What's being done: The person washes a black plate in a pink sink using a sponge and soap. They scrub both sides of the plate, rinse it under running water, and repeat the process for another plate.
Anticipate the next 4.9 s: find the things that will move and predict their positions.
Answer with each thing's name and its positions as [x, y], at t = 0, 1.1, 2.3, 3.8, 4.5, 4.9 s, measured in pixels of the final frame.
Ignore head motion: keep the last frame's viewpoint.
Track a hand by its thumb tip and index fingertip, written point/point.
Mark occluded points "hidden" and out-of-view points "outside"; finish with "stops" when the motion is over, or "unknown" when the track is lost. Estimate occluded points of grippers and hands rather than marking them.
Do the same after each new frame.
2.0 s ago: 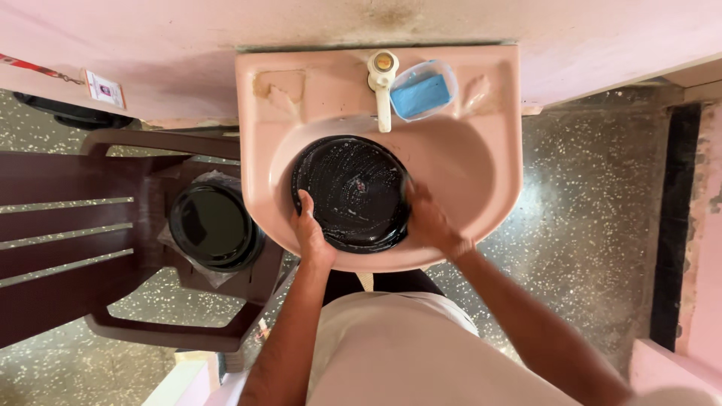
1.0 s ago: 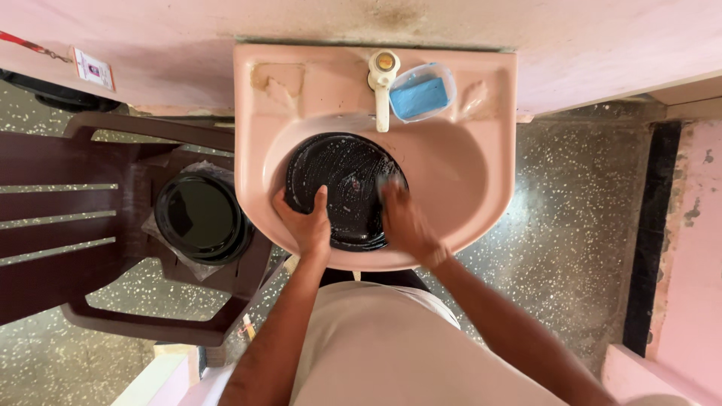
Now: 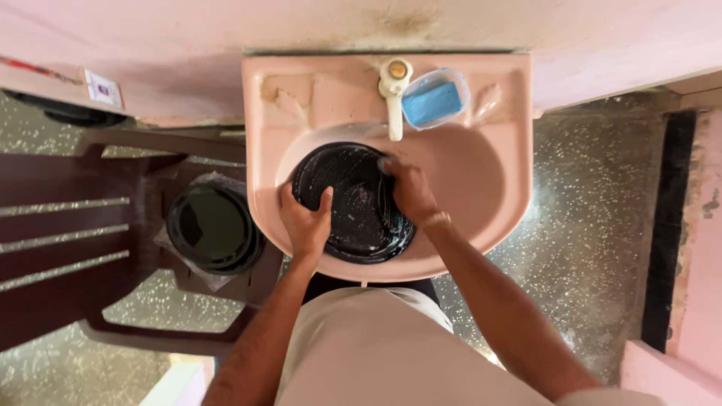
black round plate: [354, 203] [360, 205] [360, 202] [365, 203] [380, 202] [434, 179]
green scrubbing sponge: [387, 166] [321, 160] [347, 232] [367, 194] [456, 199] [523, 203]
left hand: [329, 190]/[300, 181] [333, 191]/[304, 183] [311, 185]/[295, 179] [322, 184]/[324, 203] [333, 187]/[346, 194] [348, 181]/[335, 170]
right hand: [400, 183]/[382, 168] [336, 172]/[313, 165] [366, 269]/[349, 246] [382, 198]/[366, 185] [419, 249]/[409, 217] [503, 189]/[506, 186]

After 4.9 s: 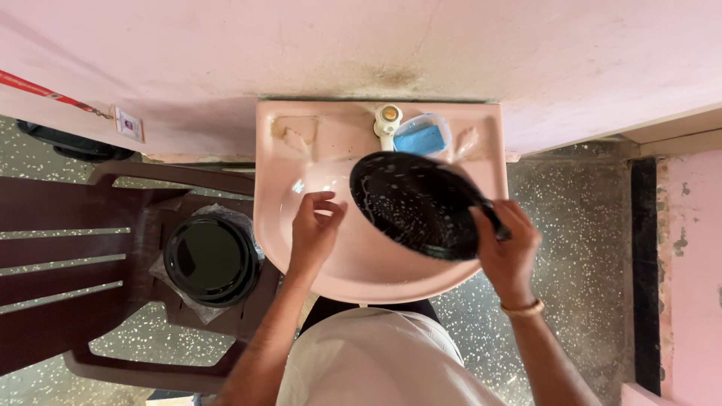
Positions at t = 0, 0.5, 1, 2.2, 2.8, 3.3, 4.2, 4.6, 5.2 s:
black round plate: [420, 206] [414, 250] [387, 223] [406, 220] stops
black round plate: [209, 258] [209, 258] [209, 258] [163, 263] [310, 254] [354, 240] [394, 221] [383, 216] [366, 232]
green scrubbing sponge: [496, 223] [487, 255] hidden [423, 217] [440, 131] [441, 153] hidden hidden hidden
left hand: [344, 206]/[332, 197] [355, 233]/[350, 236] [331, 215]/[329, 215] [169, 294]/[178, 298] [250, 240]/[237, 263] [306, 215]/[306, 232] [350, 196]/[348, 198] [338, 193]/[335, 210] [317, 216]/[316, 236]
right hand: [478, 211]/[481, 209] [471, 246]/[467, 252] [425, 220]/[445, 220] [421, 210]/[420, 203] [445, 142]/[434, 129] [453, 146]/[445, 139] [385, 125]/[387, 94] [384, 122]/[387, 96] [425, 228]/[407, 203]

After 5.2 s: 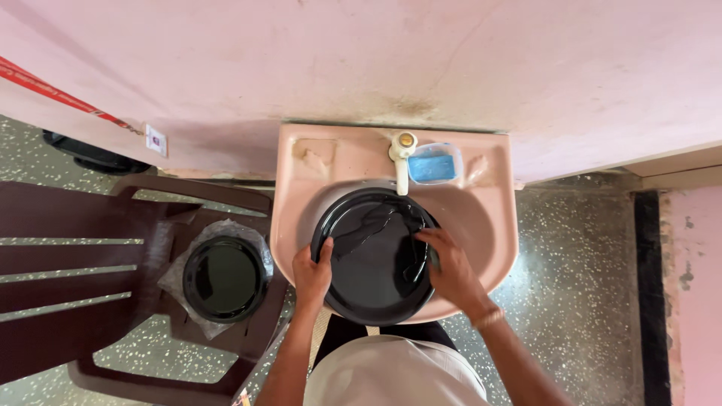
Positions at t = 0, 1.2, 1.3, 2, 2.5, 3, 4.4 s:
black round plate: [375, 257] [355, 246] [348, 248] [344, 250] [361, 256] [387, 262] [386, 265]
green scrubbing sponge: hidden hidden [407, 253] [438, 247] [396, 237] [356, 246] [361, 236]
left hand: [330, 240]/[328, 259] [306, 252]/[310, 268] [309, 258]/[310, 266] [297, 245]/[298, 254] [322, 245]/[319, 247] [337, 234]/[340, 240] [339, 231]/[338, 246]
right hand: [431, 256]/[415, 232] [403, 289]/[370, 281] [421, 260]/[402, 249] [436, 249]/[435, 235] [388, 274]/[385, 235] [357, 281]/[353, 243] [348, 282]/[352, 241]

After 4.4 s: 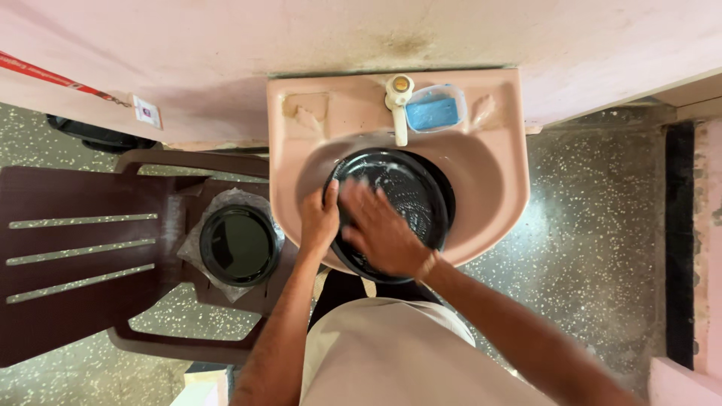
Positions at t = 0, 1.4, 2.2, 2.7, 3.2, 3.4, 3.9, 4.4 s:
black round plate: [386, 215] [373, 205] [386, 192] [364, 192] [362, 218] [355, 223] [330, 215] [368, 213]
green scrubbing sponge: [354, 186] [333, 208] [361, 237] [361, 226] [328, 172] [319, 209] [389, 211] [324, 203]
left hand: [334, 184]/[336, 201] [319, 176]/[318, 176] [330, 169]/[331, 185] [309, 177]/[310, 195] [307, 189]/[306, 201] [306, 189]/[301, 203] [287, 199]/[282, 219] [304, 179]/[311, 211]
right hand: [344, 234]/[346, 192] [328, 257]/[320, 214] [375, 292]/[358, 239] [363, 289]/[357, 231] [325, 217]/[322, 174] [318, 262]/[305, 219] [379, 251]/[382, 210] [340, 233]/[316, 209]

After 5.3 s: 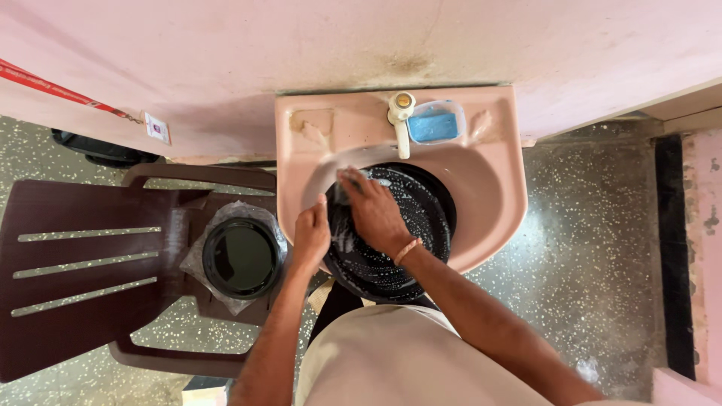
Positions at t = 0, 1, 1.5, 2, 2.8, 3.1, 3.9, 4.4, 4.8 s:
black round plate: [386, 233] [375, 225] [368, 223] [351, 221] [355, 206] [341, 201] [382, 247] [375, 230] [379, 238]
green scrubbing sponge: [349, 184] [332, 232] [356, 193] [333, 241] [336, 232] [397, 213] [342, 183] [389, 182] [399, 187]
left hand: [322, 195]/[323, 226] [315, 193]/[316, 220] [321, 193]/[313, 217] [307, 201]/[302, 216] [308, 194]/[303, 211] [294, 196]/[293, 207] [336, 220]/[336, 221] [329, 209]/[321, 229] [338, 207]/[326, 225]
right hand: [352, 216]/[333, 189] [348, 256]/[325, 225] [363, 236]/[343, 207] [360, 264]/[331, 241] [355, 264]/[332, 239] [410, 235]/[386, 210] [335, 211]/[333, 185] [373, 214]/[380, 180] [382, 216]/[389, 183]

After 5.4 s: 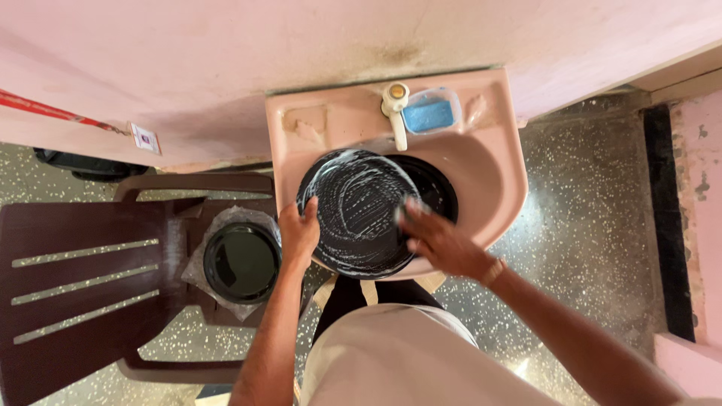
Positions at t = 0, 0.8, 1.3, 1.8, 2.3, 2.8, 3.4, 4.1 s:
black round plate: [359, 213] [396, 214] [384, 182] [397, 189] [396, 215] [391, 220] [395, 214] [400, 215]
green scrubbing sponge: [407, 211] [405, 233] [437, 161] [466, 136] [460, 170] [413, 182] [355, 187] [353, 174]
left hand: [316, 197]/[308, 217] [340, 207]/[343, 208] [310, 182]/[333, 204] [355, 191]/[356, 193] [352, 209]/[353, 202] [349, 209]/[350, 206] [333, 198]/[344, 219] [334, 199]/[349, 220]
right hand: [404, 243]/[392, 211] [419, 247]/[403, 233] [424, 179]/[415, 150] [451, 138]/[449, 127] [467, 174]/[464, 162] [422, 196]/[406, 175] [356, 219]/[352, 190] [355, 199]/[350, 181]

